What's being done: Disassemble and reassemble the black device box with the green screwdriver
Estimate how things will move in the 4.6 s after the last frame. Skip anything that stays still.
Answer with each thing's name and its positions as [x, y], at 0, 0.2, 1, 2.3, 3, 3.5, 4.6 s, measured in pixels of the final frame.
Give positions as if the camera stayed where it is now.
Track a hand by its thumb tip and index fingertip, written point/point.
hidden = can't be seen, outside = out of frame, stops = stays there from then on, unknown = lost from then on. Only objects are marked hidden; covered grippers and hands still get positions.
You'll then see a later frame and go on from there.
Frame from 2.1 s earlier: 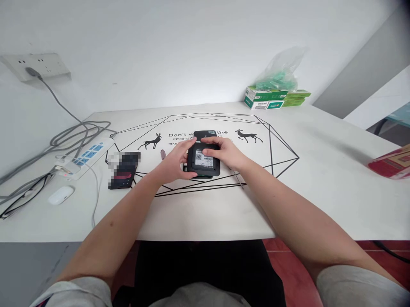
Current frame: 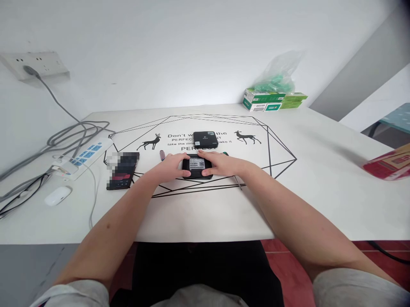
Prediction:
left hand: [190, 174]/[190, 162] [190, 175]/[191, 160] [174, 160]/[173, 164] [171, 154]/[173, 159] [188, 170]/[187, 174] [175, 154]/[178, 158] [197, 153]/[193, 160]
right hand: [199, 174]/[195, 155] [199, 174]/[194, 154] [206, 173]/[199, 157] [205, 173]/[199, 157] [205, 174]/[199, 156] [201, 178]/[193, 153] [193, 158]/[192, 156]

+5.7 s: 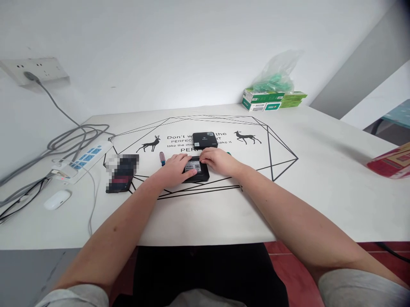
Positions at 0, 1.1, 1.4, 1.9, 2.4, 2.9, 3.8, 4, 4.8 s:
black device box: [195, 169] [204, 173] stops
green and black screwdriver: [231, 159] [216, 142] [214, 144] [216, 146] [215, 146] [213, 146] [213, 147] [213, 148] [210, 147]
left hand: [196, 171]/[193, 159] [206, 190]/[203, 163] [207, 190]/[204, 162] [194, 194]/[194, 158] stops
right hand: [203, 159]/[199, 165] [212, 141]/[215, 125] [208, 145]/[210, 131] [216, 138]/[220, 132] [215, 140]/[214, 131] [218, 137]/[214, 131] [217, 139]/[212, 134] [209, 142]/[211, 133] [205, 148]/[208, 133]

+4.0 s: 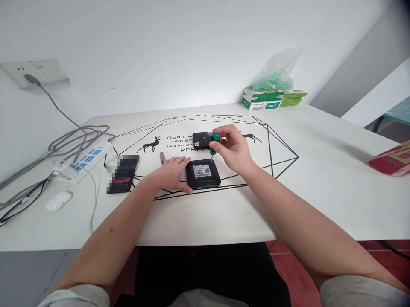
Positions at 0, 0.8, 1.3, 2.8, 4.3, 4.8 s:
green and black screwdriver: [213, 148] [210, 147] [217, 147] [198, 159] [195, 161] [193, 161]
right hand: [209, 142]/[211, 133] [205, 148]/[208, 133] [209, 143]/[218, 134] [194, 155]/[198, 149] [193, 157]/[192, 151] [195, 156]/[190, 148]

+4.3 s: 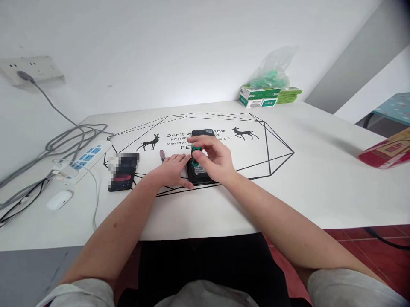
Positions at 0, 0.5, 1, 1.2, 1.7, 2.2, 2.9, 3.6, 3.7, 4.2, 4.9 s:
green and black screwdriver: [196, 157] [194, 157] [192, 158] [196, 155] [199, 138] [193, 140] stops
right hand: [194, 153]/[193, 148] [196, 152]/[191, 145] [195, 155]/[190, 145] [189, 158]/[192, 146] [194, 136]/[201, 123] [190, 139]/[192, 126] [190, 132]/[188, 128] [192, 135]/[184, 130] [195, 133]/[185, 128] [185, 136]/[192, 133] [186, 138]/[189, 130]

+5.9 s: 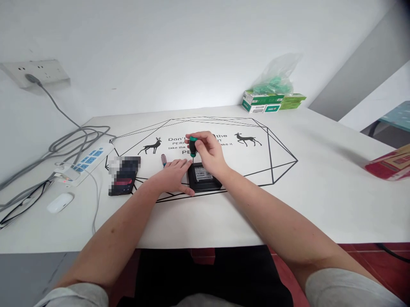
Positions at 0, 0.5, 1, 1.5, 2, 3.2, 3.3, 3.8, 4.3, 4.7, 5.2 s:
black device box: [204, 177] [204, 177] [204, 177] [205, 176] [203, 167] [182, 149] [181, 149] [175, 150] [174, 156] [182, 144] [182, 144]
black device box: [205, 143] [205, 143] [205, 143] [205, 143] [205, 143] [205, 143] [205, 143] [205, 143] [205, 143] [204, 142] [198, 151]
green and black screwdriver: [193, 150] [194, 152] [192, 153] [203, 142] [228, 164] stops
left hand: [197, 195]/[193, 162] [197, 195]/[193, 161] [197, 194]/[194, 161] [198, 196]/[197, 162] [193, 171]/[191, 168] [172, 158]/[176, 154] [172, 158]/[176, 154] [170, 157]/[170, 153] [163, 157]/[166, 145] [167, 162]/[172, 151] [195, 167]/[189, 144]
right hand: [196, 141]/[191, 137] [192, 145]/[192, 139] [188, 147]/[189, 139] [201, 140]/[206, 127] [220, 156]/[220, 151] [187, 157]/[190, 154] [186, 157]/[188, 153] [169, 149]/[177, 141] [179, 170]/[170, 152] [186, 156]/[187, 134] [196, 158]/[192, 128]

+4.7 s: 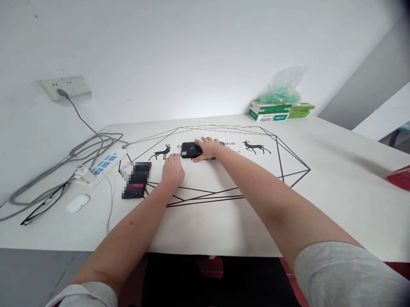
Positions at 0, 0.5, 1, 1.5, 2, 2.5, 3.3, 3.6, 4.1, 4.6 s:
black device box: [213, 148] [210, 155] [208, 181] [213, 184] stops
green and black screwdriver: [238, 167] [238, 167] [238, 170] [229, 151] [224, 156] stops
left hand: [177, 167]/[181, 156] [205, 172]/[199, 150] [210, 200]/[214, 168] [217, 203]/[218, 172] [218, 201]/[219, 174] [219, 197]/[218, 173] [218, 195]/[217, 175] stops
right hand: [194, 162]/[196, 140] [206, 164]/[202, 135] [227, 164]/[234, 153] [221, 147]/[226, 135] [213, 156]/[220, 145] [228, 147]/[220, 144] [221, 153]/[227, 146] [231, 150]/[220, 147] [215, 156]/[227, 145] [233, 151]/[222, 147]

